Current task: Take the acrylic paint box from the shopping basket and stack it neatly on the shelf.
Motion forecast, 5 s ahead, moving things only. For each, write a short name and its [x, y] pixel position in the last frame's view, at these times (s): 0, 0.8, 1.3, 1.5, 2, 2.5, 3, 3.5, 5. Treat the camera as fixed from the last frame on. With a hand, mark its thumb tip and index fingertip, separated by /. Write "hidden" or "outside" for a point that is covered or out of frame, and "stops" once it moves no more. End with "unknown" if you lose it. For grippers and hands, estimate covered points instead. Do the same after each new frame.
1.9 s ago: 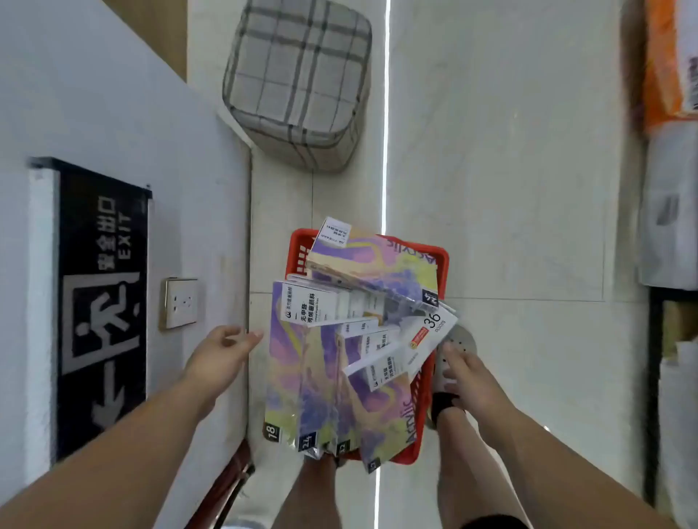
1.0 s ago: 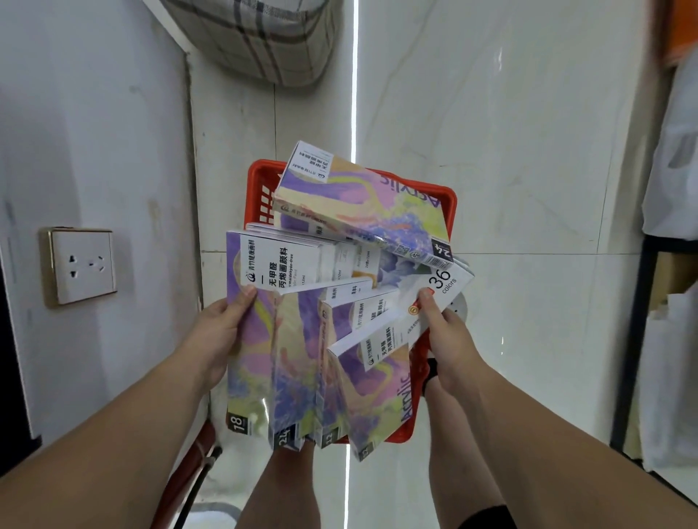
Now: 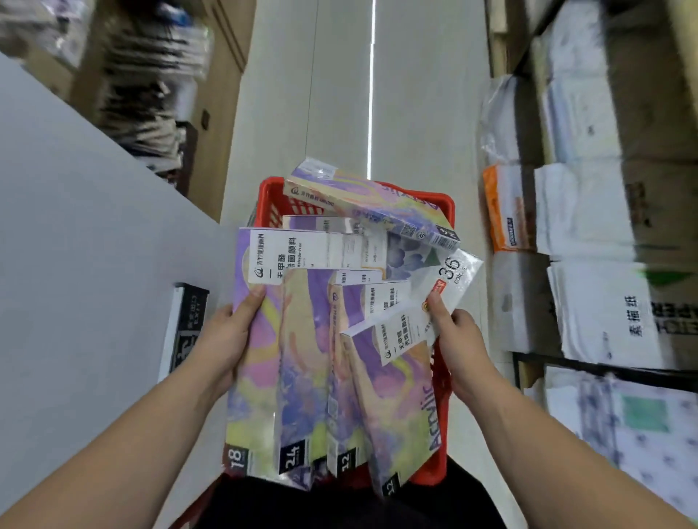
red plastic shopping basket: [351, 327] [375, 78] outside outside outside outside outside outside outside
stack of small acrylic paint boxes: [354, 376] [382, 72] outside outside outside outside outside outside outside
stack of large acrylic paint boxes: [270, 344] [291, 40] outside outside outside outside outside outside outside
left hand: [263, 286]/[276, 299] outside/[300, 52] outside outside outside outside outside outside outside
right hand: [428, 293]/[421, 315] [464, 3]/[453, 48] outside outside outside outside outside outside outside

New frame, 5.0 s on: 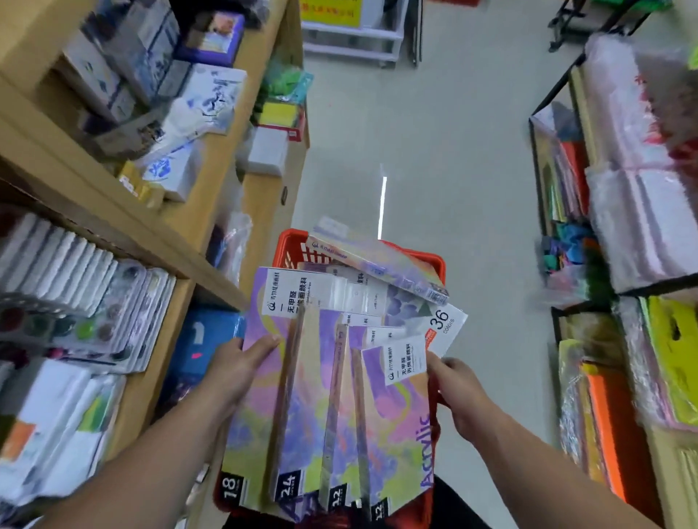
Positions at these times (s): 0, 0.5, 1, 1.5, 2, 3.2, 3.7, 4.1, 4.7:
red plastic shopping basket: [344, 371] [336, 349] [354, 342] [351, 340] [362, 344] stops
stack of small acrylic paint boxes: [351, 412] [347, 377] [367, 373] [361, 366] [360, 363] [356, 349] [353, 350] [345, 357] [321, 397]
stack of large acrylic paint boxes: [267, 376] [271, 342] [296, 340] [293, 339] [294, 323] stops
left hand: [281, 335]/[272, 349] [278, 308]/[273, 328] [297, 314]/[297, 327] [292, 311]/[293, 324] [296, 335]/[283, 324] [315, 352]/[286, 339] [332, 332]/[315, 324] [351, 351]/[307, 328] [316, 401]/[270, 377]
right hand: [415, 347]/[415, 379] [396, 319]/[397, 349] [414, 316]/[415, 347] [410, 313]/[417, 341] [408, 340]/[419, 347] [387, 332]/[381, 320] [381, 337]/[398, 333] [355, 345]/[358, 338] [325, 362]/[308, 321]

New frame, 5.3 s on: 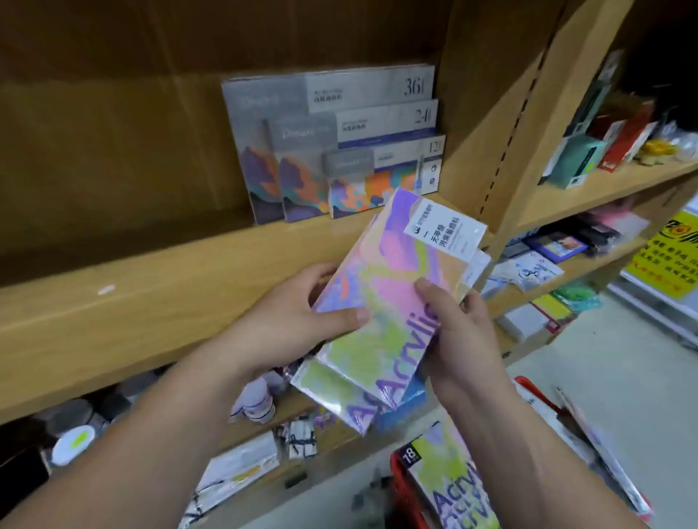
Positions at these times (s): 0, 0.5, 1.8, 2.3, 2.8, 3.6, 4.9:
stack of small acrylic paint boxes: [387, 305] [208, 258] hidden hidden hidden hidden hidden
stack of large acrylic paint boxes: [474, 464] [474, 464] [500, 465] [490, 458] [493, 459] [498, 460] [506, 441]
left hand: [378, 317]/[354, 276] [197, 261]/[177, 233] [480, 443]/[448, 412] [474, 451]/[448, 415] [488, 455]/[447, 420] [489, 441]/[461, 428] [491, 446]/[480, 416]
right hand: [413, 286]/[427, 283] [263, 243]/[274, 259] [553, 490]/[562, 509] [546, 469]/[548, 487] [546, 456]/[546, 482] [513, 448]/[529, 471] [507, 422]/[549, 441]

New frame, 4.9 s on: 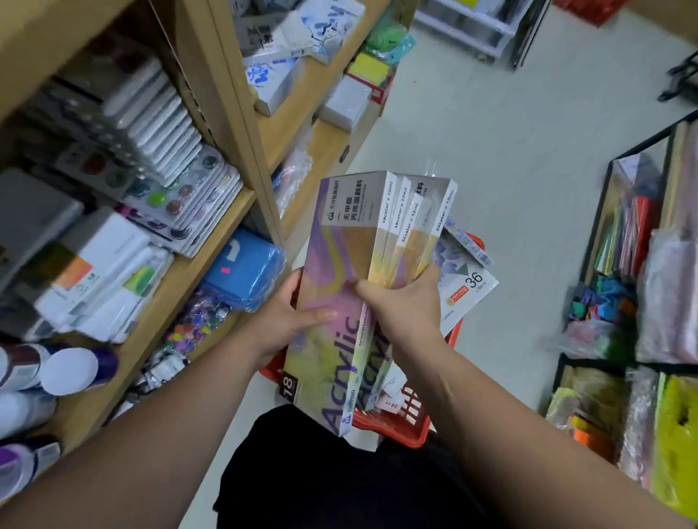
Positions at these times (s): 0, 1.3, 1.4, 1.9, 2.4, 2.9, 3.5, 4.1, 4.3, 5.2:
stack of large acrylic paint boxes: [358, 294] outside outside outside outside hidden hidden hidden outside outside

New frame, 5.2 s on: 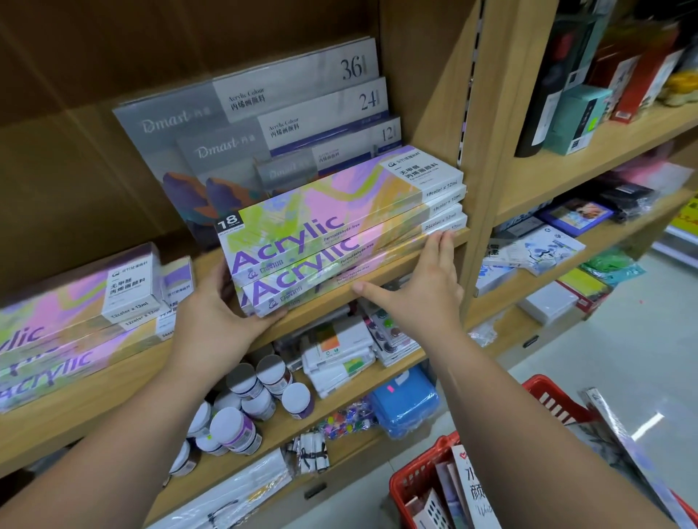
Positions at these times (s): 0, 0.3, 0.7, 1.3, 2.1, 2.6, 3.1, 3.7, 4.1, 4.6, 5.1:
stack of large acrylic paint boxes: [344, 229] [339, 229] [339, 229] [340, 226] [344, 231] [336, 233] [332, 235] [330, 233] [317, 234] [332, 230] [328, 231]
left hand: [290, 311]/[252, 258] [275, 285]/[246, 244] [292, 310]/[253, 269] [296, 302]/[251, 258] [254, 232]/[240, 218] [243, 235]/[240, 232] [241, 233]/[243, 241] [281, 290]/[223, 207] [240, 284]/[211, 209] [268, 273]/[233, 208] [281, 284]/[207, 225]
right hand: [352, 280]/[438, 228] [361, 255]/[436, 207] [341, 259]/[438, 206] [371, 255]/[450, 205] [308, 283]/[400, 231] [271, 285]/[382, 225] [263, 319]/[378, 237] [298, 295]/[389, 230] [330, 290]/[398, 232] [344, 254]/[410, 200] [346, 268]/[437, 213]

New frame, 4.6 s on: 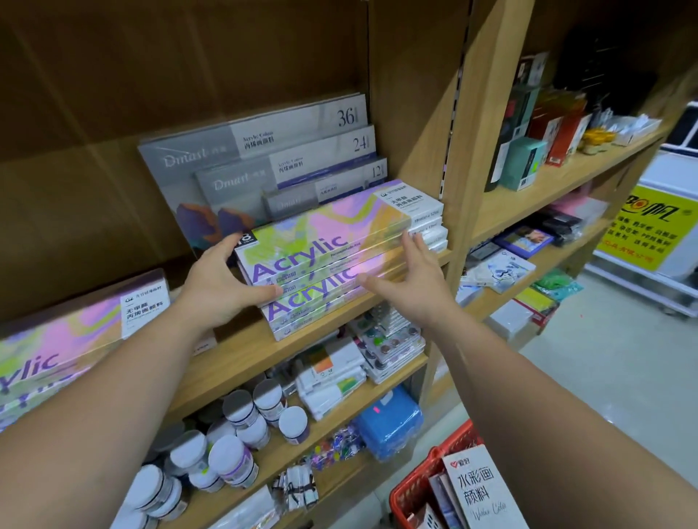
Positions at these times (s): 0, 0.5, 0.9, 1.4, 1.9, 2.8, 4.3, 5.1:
stack of small acrylic paint boxes: [71, 349] [71, 349] [71, 349] [71, 349] [79, 356] [74, 333] [353, 196] [358, 199]
left hand: [288, 292]/[244, 235] [302, 301]/[223, 251] [293, 325]/[257, 276] [298, 325]/[257, 275] outside outside [340, 234]/[293, 195] [328, 217]/[297, 188]
right hand: [355, 273]/[404, 227] [354, 286]/[426, 238] [344, 292]/[424, 245] [342, 292]/[421, 242] [144, 362]/[172, 308] [123, 305]/[133, 288] [406, 199]/[423, 196] [339, 236]/[422, 195]

